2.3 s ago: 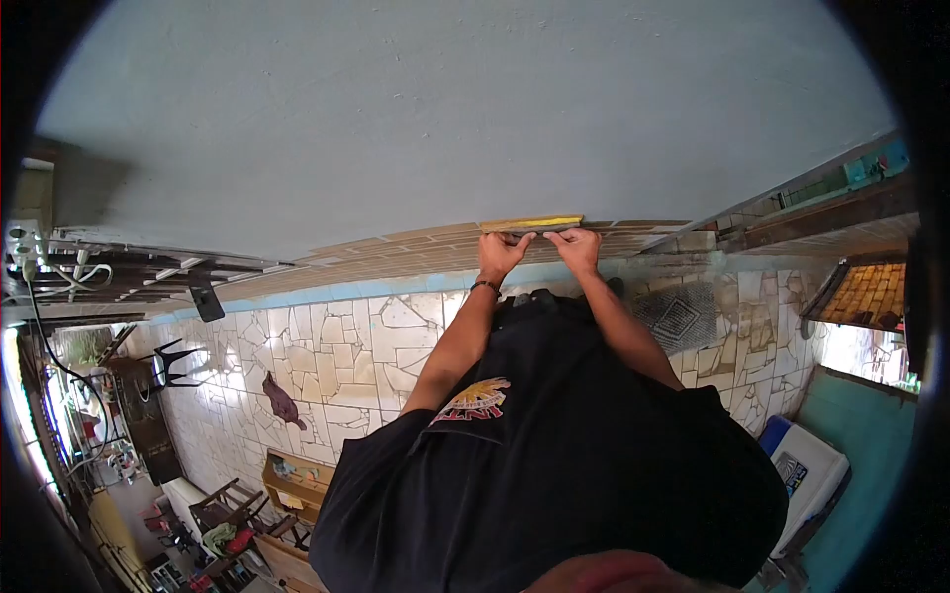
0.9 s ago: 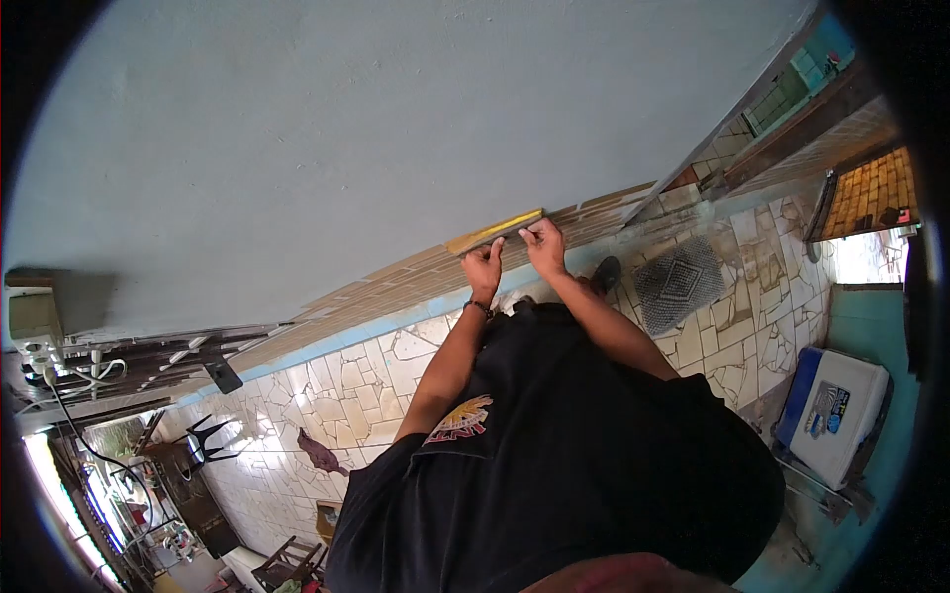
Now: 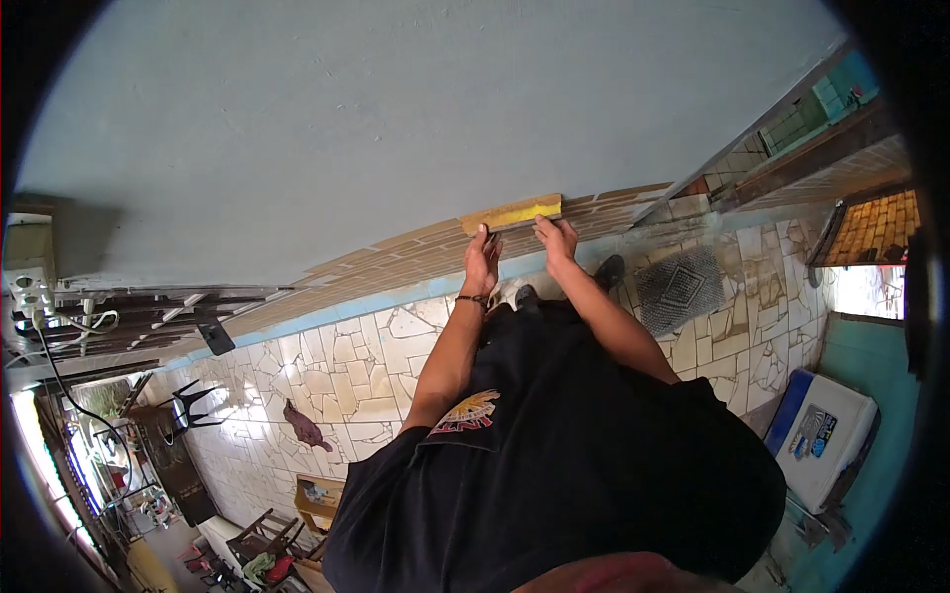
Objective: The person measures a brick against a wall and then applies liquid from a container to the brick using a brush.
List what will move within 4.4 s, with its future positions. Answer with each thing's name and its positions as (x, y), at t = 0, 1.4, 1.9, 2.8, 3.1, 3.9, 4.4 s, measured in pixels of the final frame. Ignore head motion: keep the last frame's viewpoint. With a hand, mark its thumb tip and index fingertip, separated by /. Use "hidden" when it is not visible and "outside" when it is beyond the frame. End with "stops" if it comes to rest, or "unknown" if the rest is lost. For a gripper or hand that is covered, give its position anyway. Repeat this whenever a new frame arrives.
yellow brick-shaped sponge block: (512, 213) (529, 249) (611, 357) (606, 437) (560, 352) (520, 229) (512, 221)
left hand: (480, 227)/(488, 225) (496, 262)/(505, 263) (580, 363)/(590, 368) (569, 442)/(577, 446) (517, 373)/(534, 361) (478, 242)/(488, 243) (473, 239)/(479, 240)
right hand: (539, 217)/(545, 223) (560, 260)/(575, 259) (607, 383)/(632, 372) (589, 463)/(592, 464) (592, 363)/(603, 357) (558, 231)/(554, 229) (549, 224)/(545, 223)

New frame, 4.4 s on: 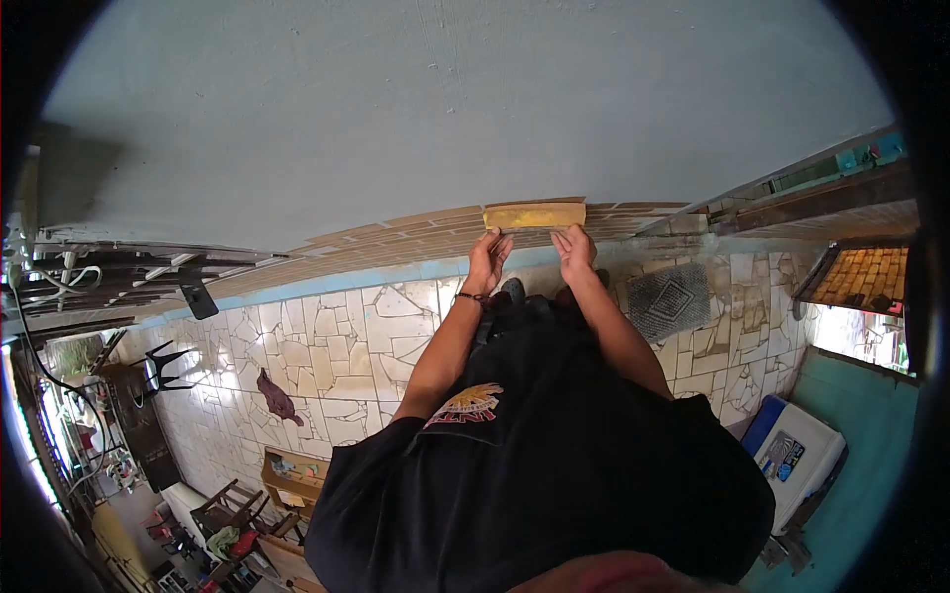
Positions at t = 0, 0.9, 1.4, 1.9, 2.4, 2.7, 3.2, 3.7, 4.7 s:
left hand: (494, 229)/(498, 231) (497, 227)/(500, 230) (498, 226)/(501, 229) (498, 225)/(501, 230) (495, 220)/(504, 227) (516, 220)/(505, 225) (525, 210)/(503, 215) (528, 207)/(534, 218) (539, 208)/(538, 209)
right hand: (571, 225)/(565, 223) (574, 223)/(569, 224) (573, 222)/(570, 221) (574, 219)/(572, 220) (573, 218)/(571, 217) (572, 214)/(571, 212) (568, 208)/(571, 207) (570, 207)/(569, 206) (554, 208)/(556, 208)

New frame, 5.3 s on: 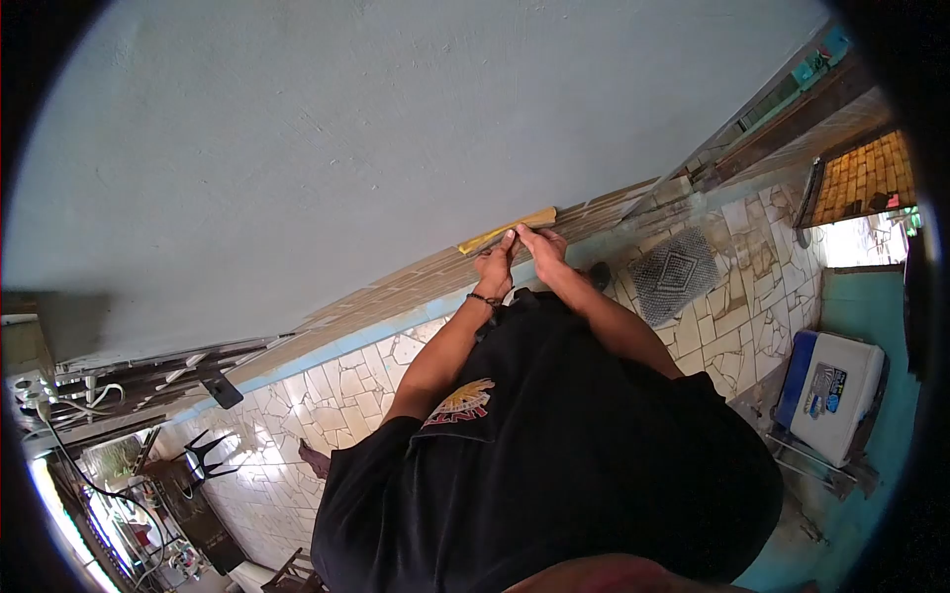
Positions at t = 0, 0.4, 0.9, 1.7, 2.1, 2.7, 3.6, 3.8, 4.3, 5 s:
left hand: (509, 234)/(506, 229) (510, 236)/(507, 233) (511, 235)/(507, 232) (507, 237)/(504, 236) (507, 238)/(506, 237) (494, 241)/(497, 245) (495, 244)/(499, 247) (496, 243)/(500, 245) (512, 245)/(492, 249) (508, 237)/(496, 239)
right hand: (523, 227)/(524, 229) (539, 224)/(534, 225) (541, 221)/(535, 224) (544, 219)/(539, 221) (528, 231)/(525, 230) (523, 230)/(522, 233) (522, 232)/(549, 224) (521, 233)/(554, 220) (527, 234)/(551, 226) (523, 226)/(525, 230)

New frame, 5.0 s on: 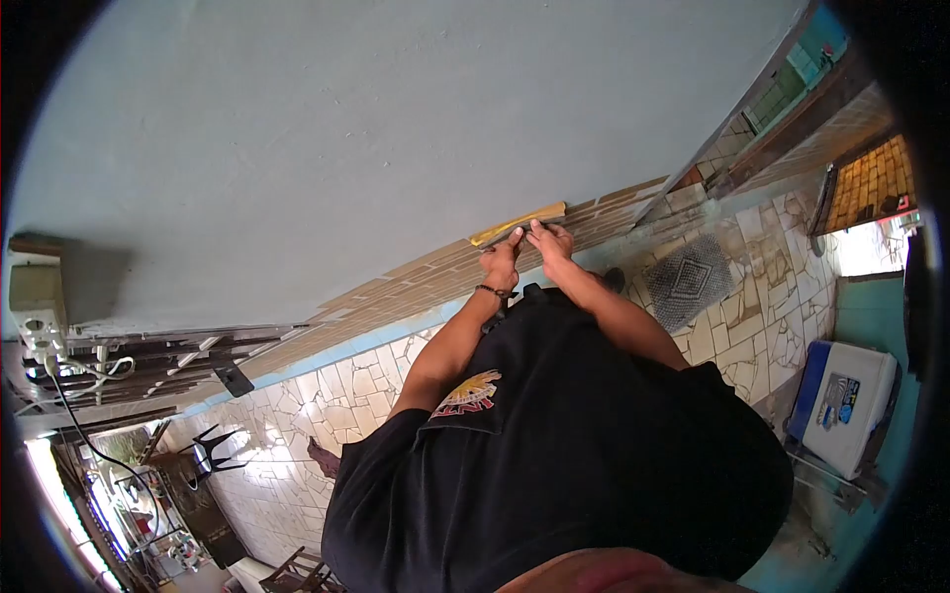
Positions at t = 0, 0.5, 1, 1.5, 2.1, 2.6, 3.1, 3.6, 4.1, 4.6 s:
yellow brick-shaped sponge block: (518, 224) (518, 226) (519, 229) (519, 247) (530, 273) (560, 316) (588, 450) (552, 503) (482, 521) (473, 524)
left hand: (519, 230)/(508, 233) (504, 236)/(513, 239) (506, 247)/(514, 246) (506, 263)/(513, 262) (515, 287)/(517, 286) (544, 337)/(544, 329) (584, 468)/(581, 449) (555, 513)/(553, 498) (478, 532)/(486, 516) (455, 526)/(470, 511)
right hand: (533, 220)/(535, 224) (538, 222)/(540, 221) (542, 232)/(543, 233) (543, 250)/(545, 253) (556, 275)/(552, 273) (591, 325)/(587, 319) (617, 459)/(614, 441) (582, 511)/(580, 493) (508, 535)/(509, 519) (488, 545)/(497, 529)

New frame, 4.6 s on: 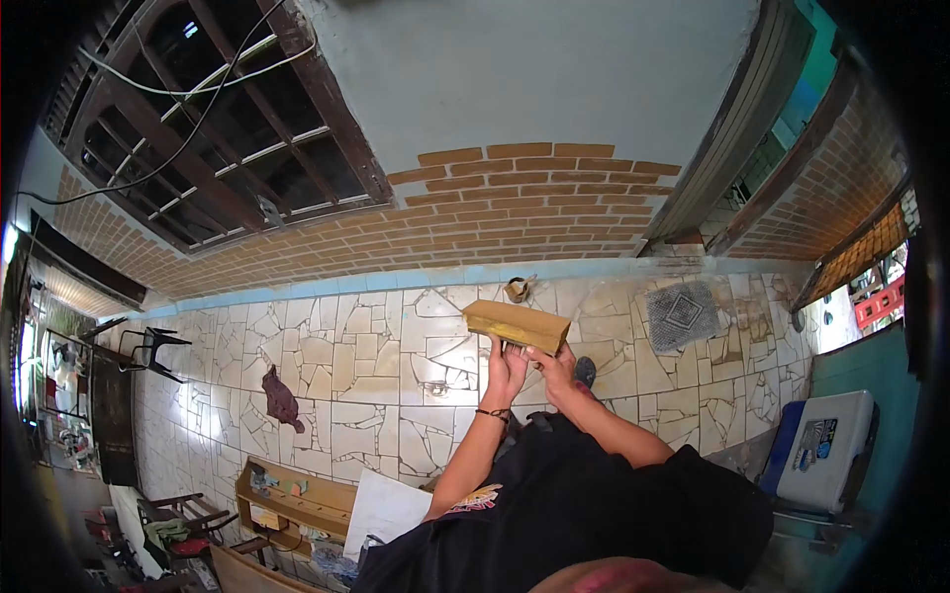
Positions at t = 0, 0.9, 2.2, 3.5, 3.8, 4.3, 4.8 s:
yellow brick-shaped sponge block: (517, 326) (548, 269) (514, 317) (512, 309) stops
left hand: (491, 333)/(511, 323) (529, 268)/(547, 263) (503, 320)/(509, 314) (502, 314)/(507, 306) stops
right hand: (531, 350)/(542, 337) (631, 256)/(627, 258) (528, 275)/(529, 276) (515, 280)/(514, 276) (516, 280)/(515, 276) (521, 271)/(520, 268) (517, 277)/(516, 275)

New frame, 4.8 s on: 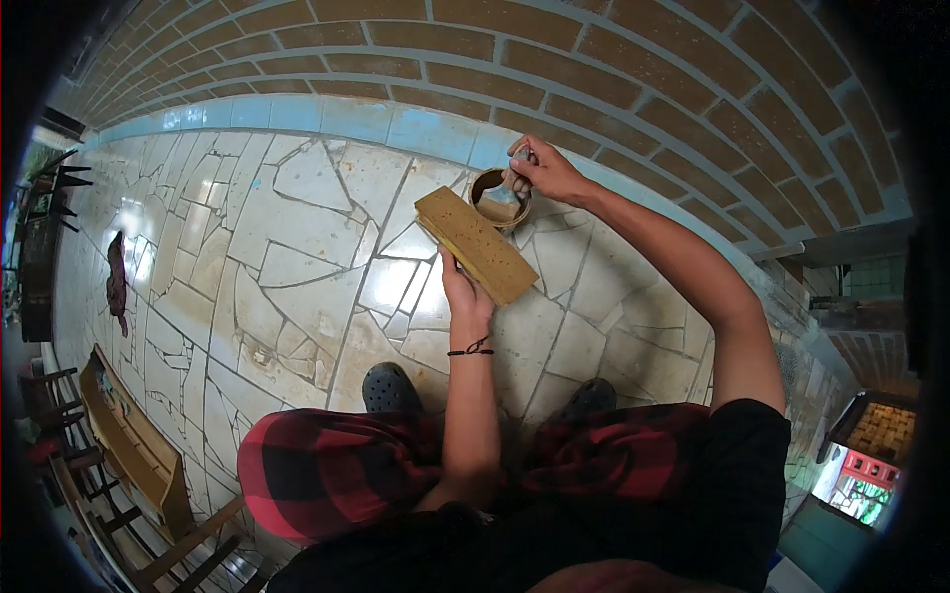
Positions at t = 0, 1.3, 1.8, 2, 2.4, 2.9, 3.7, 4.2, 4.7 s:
yellow brick-shaped sponge block: (475, 246) (470, 245) (472, 239) (487, 232) (521, 233) (511, 232) (506, 229) (495, 227) (515, 230)
paintbrush: (509, 185) (519, 172) (545, 159) (552, 135) (574, 124) (555, 149) (556, 177) (567, 145) (553, 131)
left hand: (442, 247)/(467, 231) (438, 247)/(460, 230) (439, 241)/(459, 223) (452, 226)/(479, 210) (486, 222)/(499, 197) (469, 220)/(492, 199) (461, 223)/(481, 199) (453, 223)/(472, 198) (474, 220)/(501, 201)
right hand: (511, 161)/(511, 158) (536, 130)/(532, 127) (576, 130)/(573, 136) (595, 93)/(588, 98) (629, 75)/(629, 75) (608, 106)/(610, 106) (591, 118)/(596, 114) (605, 98)/(601, 79) (585, 88)/(591, 80)

